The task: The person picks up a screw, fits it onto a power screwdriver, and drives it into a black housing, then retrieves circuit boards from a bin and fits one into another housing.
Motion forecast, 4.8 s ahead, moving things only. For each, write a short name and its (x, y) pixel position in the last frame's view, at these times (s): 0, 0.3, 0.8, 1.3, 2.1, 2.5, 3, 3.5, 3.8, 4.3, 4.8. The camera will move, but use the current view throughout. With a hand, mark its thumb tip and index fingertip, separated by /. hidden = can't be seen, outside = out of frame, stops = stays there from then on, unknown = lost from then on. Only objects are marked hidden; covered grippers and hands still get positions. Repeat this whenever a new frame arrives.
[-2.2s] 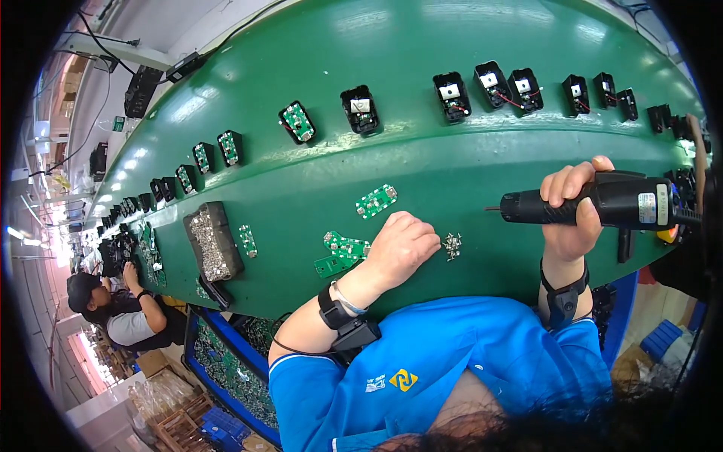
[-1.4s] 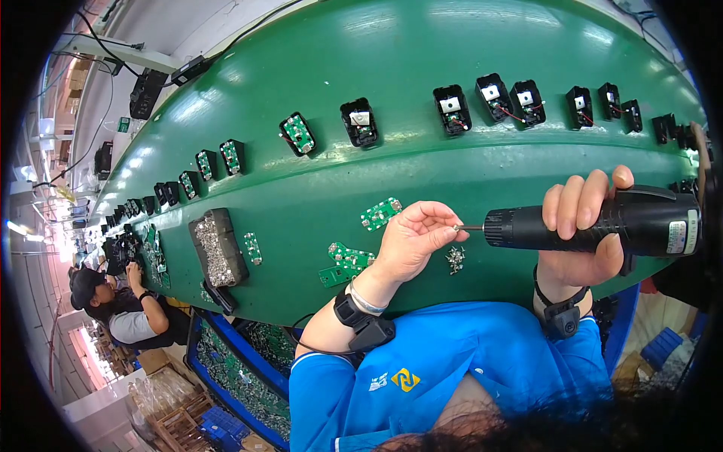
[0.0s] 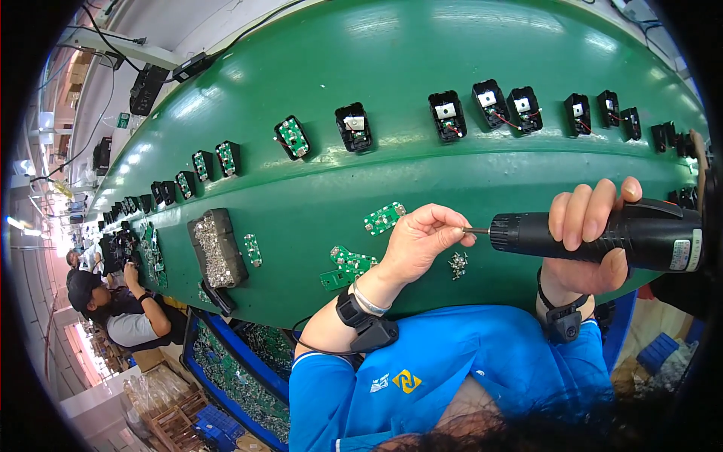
black power screwdriver: (604, 235) (602, 205) (526, 106) (496, 104) (467, 116) (557, 134) (599, 225) (598, 223) (599, 220) (611, 220) (611, 230)
small silver screw: (464, 229) (463, 202) (418, 106) hidden hidden hidden hidden hidden hidden hidden hidden
left hand: (458, 231)/(458, 225) (451, 211)/(452, 182) (444, 152)/(434, 96) (437, 152)/(429, 102) (427, 155)/(422, 111) (428, 165)/(429, 135) (450, 257)/(463, 251) (461, 266)/(464, 258) (461, 259)/(458, 252) (458, 218)/(465, 218) (468, 210)/(476, 217)
right hand: (620, 269)/(632, 172) (627, 232)/(636, 146) (517, 113)/(531, 60) (484, 113)/(499, 64) (434, 121)/(449, 88) (573, 132)/(578, 79) (593, 231)/(603, 183) (596, 230)/(606, 180) (595, 229)/(604, 178) (630, 238)/(631, 168) (620, 258)/(630, 186)

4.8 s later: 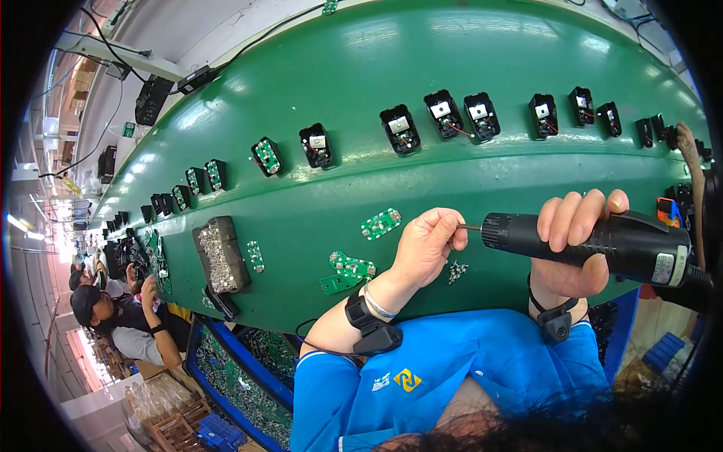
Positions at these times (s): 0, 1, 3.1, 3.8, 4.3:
black power screwdriver: (593, 241) (580, 155) (465, 110) (537, 151) (572, 220)
small silver screw: (459, 226) (451, 141) hidden hidden hidden
left hand: (449, 216)/(459, 223) (445, 167)/(430, 124) (424, 154)/(415, 110) (429, 190)/(434, 163) (440, 256)/(448, 251)
right hand: (602, 273)/(617, 191) (593, 169)/(600, 103) (448, 116)/(458, 83) (555, 154)/(558, 104) (567, 225)/(575, 182)

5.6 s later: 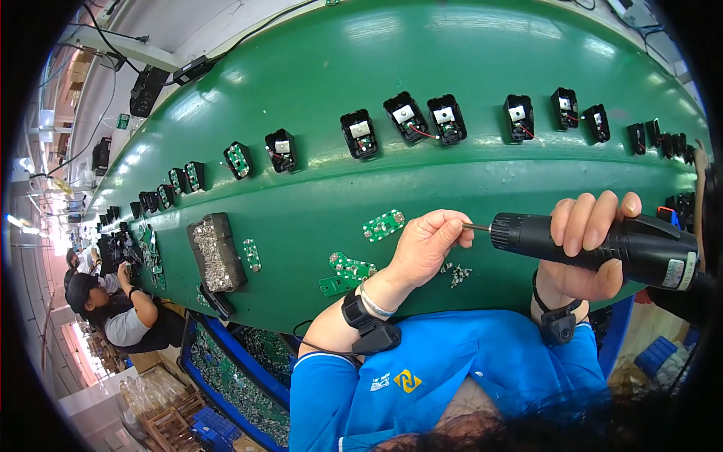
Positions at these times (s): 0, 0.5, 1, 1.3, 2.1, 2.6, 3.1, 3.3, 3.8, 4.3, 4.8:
black power screwdriver: (599, 243) (597, 171) (514, 108) (501, 110) (473, 124) (575, 216) (595, 244) (607, 245) (633, 241) (638, 238) (635, 225)
small silver screw: (464, 225) (465, 148) hidden hidden hidden hidden hidden hidden hidden hidden hidden
left hand: (454, 221)/(467, 223) (442, 169)/(428, 123) (440, 155)/(429, 103) (437, 154)/(426, 106) (429, 156)/(420, 113) (435, 274)/(442, 258) (441, 271)/(440, 261) (449, 252)/(444, 242) (492, 212)/(500, 218) (510, 206)/(506, 218) (516, 189)/(510, 214)
right hand: (617, 277)/(632, 193) (615, 191)/(628, 125) (505, 106)/(515, 66) (491, 113)/(502, 71) (442, 120)/(457, 91) (580, 222)/(591, 173) (589, 249)/(606, 204) (611, 256)/(622, 206) (650, 262)/(661, 199) (651, 258)/(661, 191) (648, 240)/(656, 180)

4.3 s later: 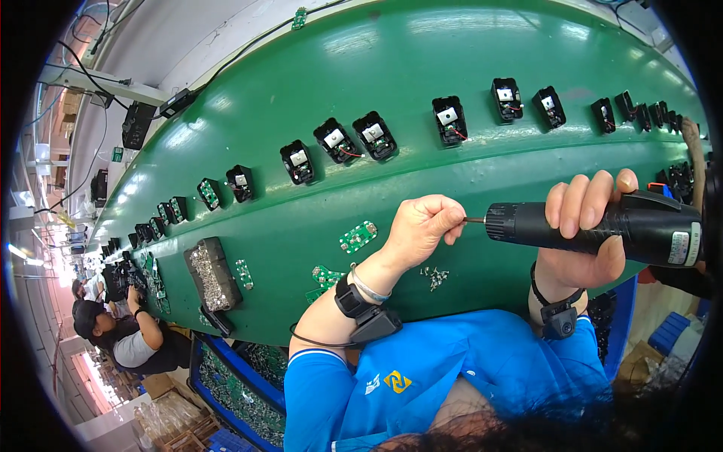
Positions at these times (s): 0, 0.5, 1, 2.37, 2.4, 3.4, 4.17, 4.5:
black power screwdriver: (599, 227) (595, 211) (596, 190) (508, 120) (506, 119) (522, 105) (609, 233) (637, 229)
small silver screw: (464, 219) (465, 208) (462, 181) hidden hidden hidden hidden hidden
left hand: (457, 208)/(460, 220) (463, 189)/(465, 215) (437, 161)/(464, 175) (443, 152)/(434, 109) (443, 152)/(433, 110) (435, 145)/(425, 109) (438, 262)/(437, 256) (491, 213)/(495, 217)
right hand: (618, 250)/(625, 164) (614, 227)/(619, 151) (616, 207)/(618, 139) unknown

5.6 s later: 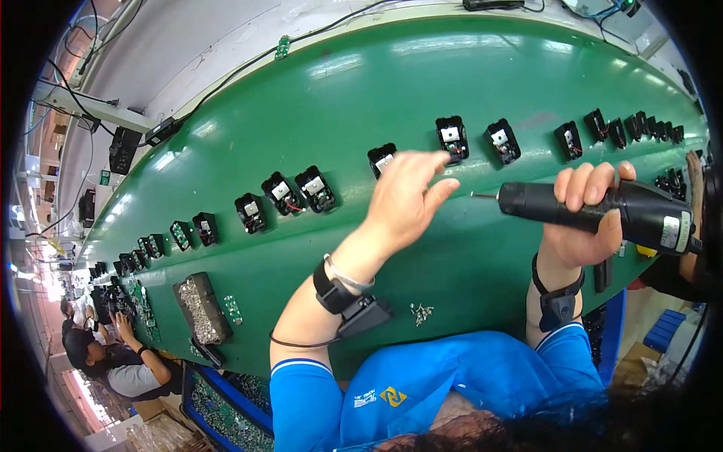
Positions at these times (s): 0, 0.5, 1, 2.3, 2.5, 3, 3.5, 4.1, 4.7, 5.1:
black power screwdriver: (601, 211) (544, 136) (533, 138) (584, 235) (594, 255) (632, 251) (639, 247) (643, 205) (595, 142) (588, 144)
small silver screw: (473, 194) (446, 136) hidden hidden hidden hidden hidden hidden hidden hidden
small silver screw: hidden hidden hidden hidden hidden hidden (511, 233) (552, 171) (513, 134) hidden
left hand: (458, 192)/(450, 163) (450, 168)/(450, 120) (450, 168)/(450, 124) (425, 280)/(433, 265) (423, 308)/(434, 298) (472, 257)/(475, 250) (504, 229)/(512, 232) (510, 188)/(501, 142) (505, 169)/(499, 120) (501, 169)/(497, 124)
right hand: (617, 222)/(623, 159) (530, 126)/(544, 91) (516, 129)/(533, 95) (603, 239)/(609, 195) (597, 262)/(606, 214) (646, 263)/(656, 208) (654, 262)/(661, 202) (656, 212)/(662, 166) (581, 133)/(595, 104) (572, 136)/(587, 106)

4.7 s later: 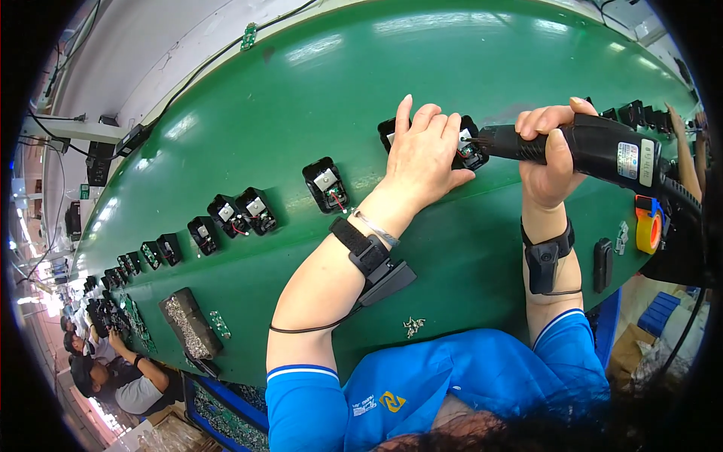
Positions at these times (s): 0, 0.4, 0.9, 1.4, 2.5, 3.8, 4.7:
black power screwdriver: (574, 146) (564, 149) (552, 150) (604, 202) (638, 283) (659, 271) (667, 275)
small silver screw: hidden hidden hidden hidden (506, 261) (538, 250) (548, 251)
left hand: (467, 173)/(457, 119) (462, 173)/(454, 123) (458, 173)/(453, 126) (448, 191)/(446, 165) (492, 261)/(497, 260) (534, 243)/(530, 244) (545, 242)/(541, 249)
right hand: (555, 135)/(574, 97) (542, 139)/(563, 99) (514, 137)/(538, 114) (599, 189)/(613, 148) (654, 299)/(663, 242) (669, 282)/(678, 230) (675, 294)/(686, 233)

